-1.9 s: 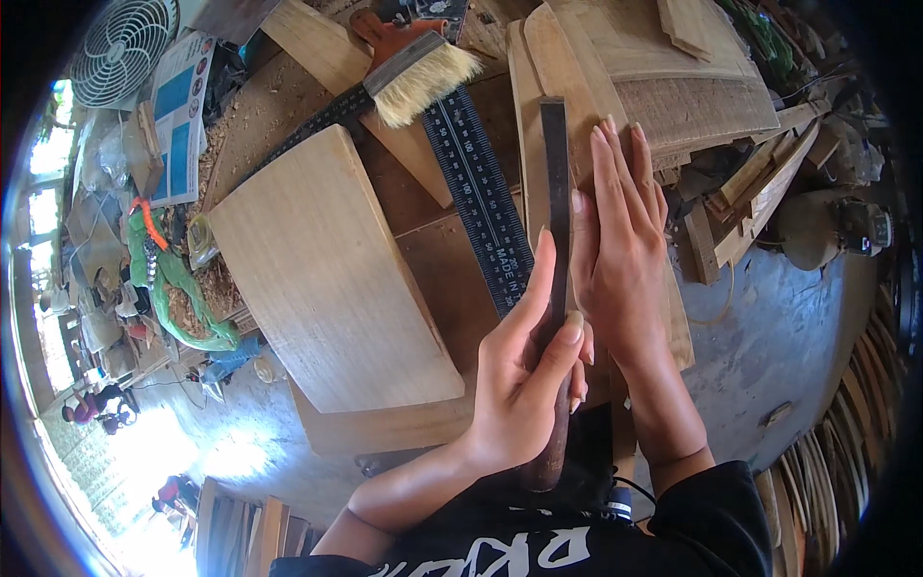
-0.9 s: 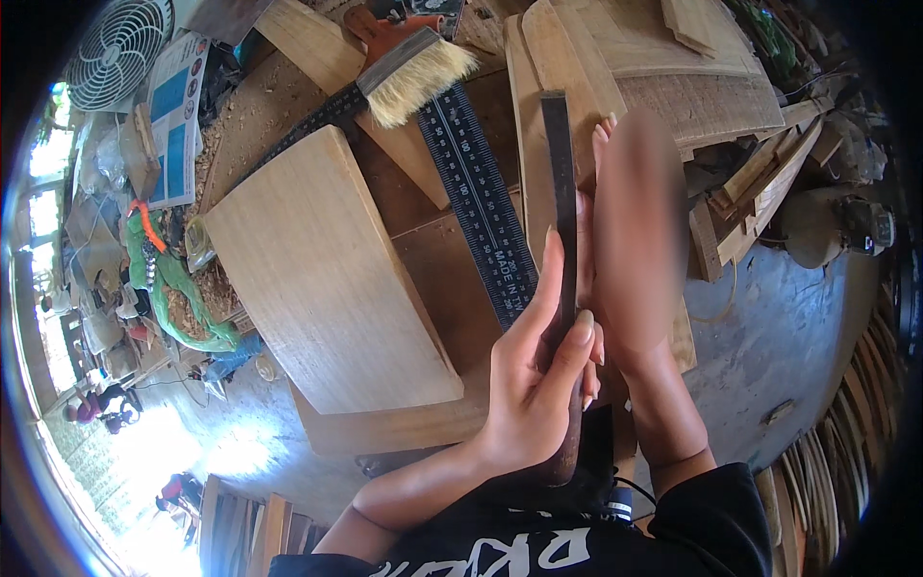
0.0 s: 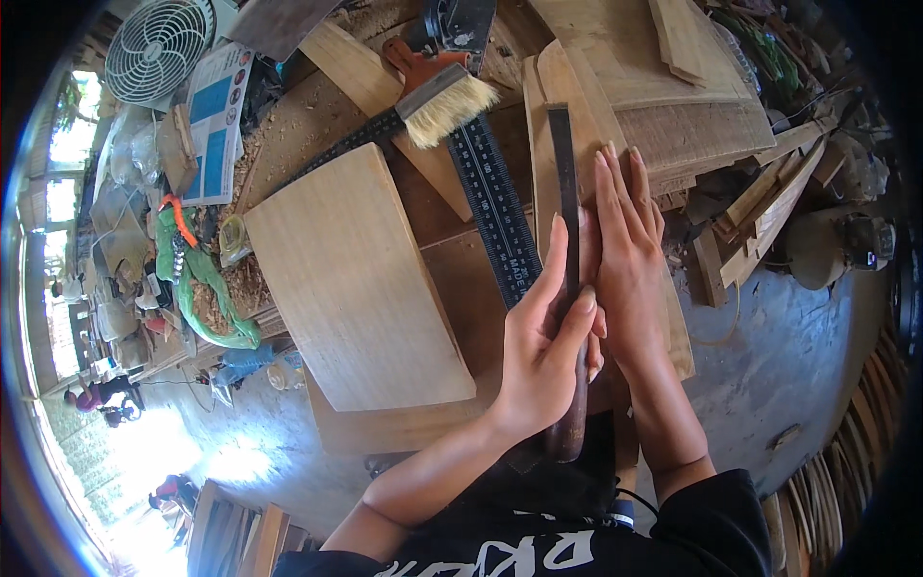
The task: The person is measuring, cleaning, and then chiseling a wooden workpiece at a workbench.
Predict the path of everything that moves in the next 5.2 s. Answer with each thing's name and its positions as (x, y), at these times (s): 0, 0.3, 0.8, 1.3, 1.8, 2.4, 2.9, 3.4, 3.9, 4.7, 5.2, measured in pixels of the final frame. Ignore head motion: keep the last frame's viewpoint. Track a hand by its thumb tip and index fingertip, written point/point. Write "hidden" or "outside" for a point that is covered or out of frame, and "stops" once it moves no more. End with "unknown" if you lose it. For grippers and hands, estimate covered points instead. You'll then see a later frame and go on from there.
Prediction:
flat steel chisel with wooden handle: (571, 274) (568, 261) (552, 251) (283, 359) (320, 384) (337, 351) (342, 348) (348, 345) (343, 330) (326, 338) (336, 338)
thin shaped wooden strip with pointed tip: (588, 151) (589, 140) (596, 141) (632, 142) (321, 243) (316, 242) (314, 241) (314, 242) (313, 242) (308, 237) (305, 234)
left hand: (589, 304)/(553, 228) (588, 289)/(551, 212) (580, 282)/(542, 194) (301, 367)/(265, 336) (332, 398)/(301, 358) (348, 390)/(328, 341) (351, 388)/(335, 342) (358, 383)/(337, 340) (353, 366)/(331, 327) (332, 364)/(317, 325) (347, 363)/(322, 319)
right hand: (584, 213)/(601, 158) (585, 213)/(600, 157) (595, 202)/(614, 150) (617, 167)/(640, 111) (362, 278)/(327, 246) (358, 283)/(319, 248) stops

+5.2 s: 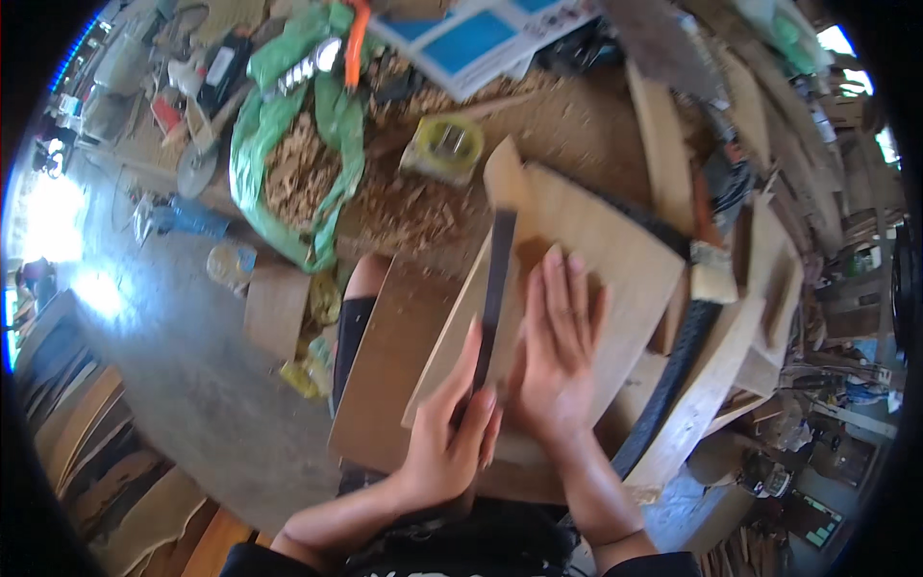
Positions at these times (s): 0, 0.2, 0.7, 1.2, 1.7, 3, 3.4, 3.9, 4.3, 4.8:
flat steel chisel with wooden handle: (483, 358) (492, 382) (472, 373) (476, 367) (480, 360) (492, 344) (494, 360) (500, 360) (503, 358) (491, 353)
thin shaped wooden strip with pointed tip: (528, 231) (527, 242) (514, 220) (519, 219) hidden (523, 232) (524, 233) (525, 234) (527, 231) (527, 254)
left hand: (487, 394)/(468, 322) (489, 433)/(476, 366) (490, 412)/(458, 340) unknown
right hand: (533, 324)/(540, 269) (527, 321)/(537, 264) (517, 289)/(526, 233) (522, 283)/(534, 229) unknown

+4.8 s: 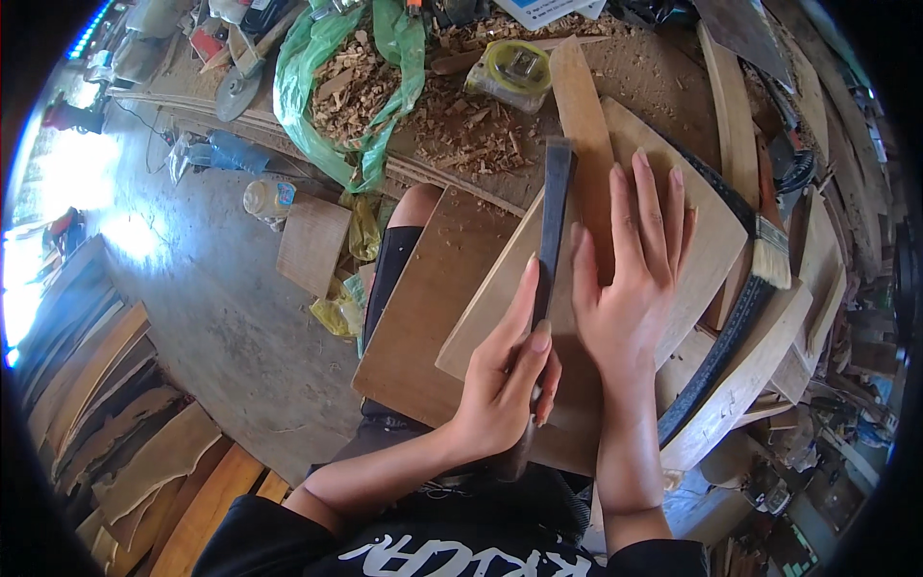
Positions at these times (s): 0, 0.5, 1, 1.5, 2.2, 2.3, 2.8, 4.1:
flat steel chisel with wooden handle: (544, 297) (501, 321) (518, 319) (517, 326) (515, 323) (527, 320) (640, 352) (614, 348)
thin shaped wooden strip with pointed tip: (594, 195) (610, 170) (617, 167) (617, 169) (624, 251) (616, 273) (602, 306) (546, 269)
left hand: (539, 333)/(519, 260) (508, 342)/(494, 270) (524, 334)/(517, 267) (523, 337)/(515, 274) (521, 339)/(511, 269) (532, 345)/(520, 272) (610, 410)/(639, 320) (557, 323)/(500, 173)
right hand: (584, 232)/(613, 171) (608, 209)/(617, 201) (619, 190)/(620, 198) (619, 189)/(619, 195) (649, 230)/(649, 235) (652, 241)/(658, 239) (626, 379)/(622, 350) (638, 416)/(625, 360)

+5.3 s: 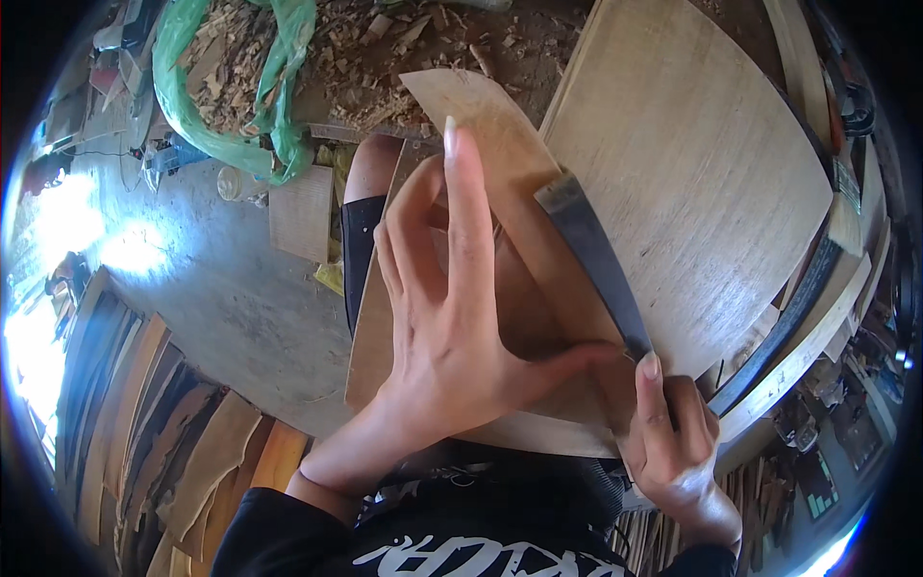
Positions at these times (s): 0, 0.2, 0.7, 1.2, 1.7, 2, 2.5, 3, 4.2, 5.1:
flat steel chisel with wooden handle: (630, 326) (635, 347) (641, 355) (634, 355) (629, 352) (620, 338) (626, 317) (625, 334) (629, 344) (623, 321)
thin shaped wooden strip with pointed tip: (555, 267) (554, 264) (566, 263) (554, 265) (545, 253) (543, 253) (551, 250) (549, 248) (558, 255) (558, 255)
left hand: (579, 352)/(448, 126) (581, 353)/(451, 129) (593, 352)/(458, 138) (588, 352)/(442, 139) (583, 356)/(434, 136) (579, 345)/(428, 130) (589, 341)/(440, 133) (583, 340)/(436, 132) (588, 337)/(452, 133) (588, 338)/(456, 135)
right hand: (645, 397)/(636, 347) (642, 414)/(634, 369) (637, 414)/(637, 373) (635, 412)/(635, 372) (630, 413)/(631, 368) (626, 404)/(622, 354) (633, 391)/(626, 338) (629, 409)/(627, 357) (628, 409)/(630, 359) (624, 400)/(613, 337)

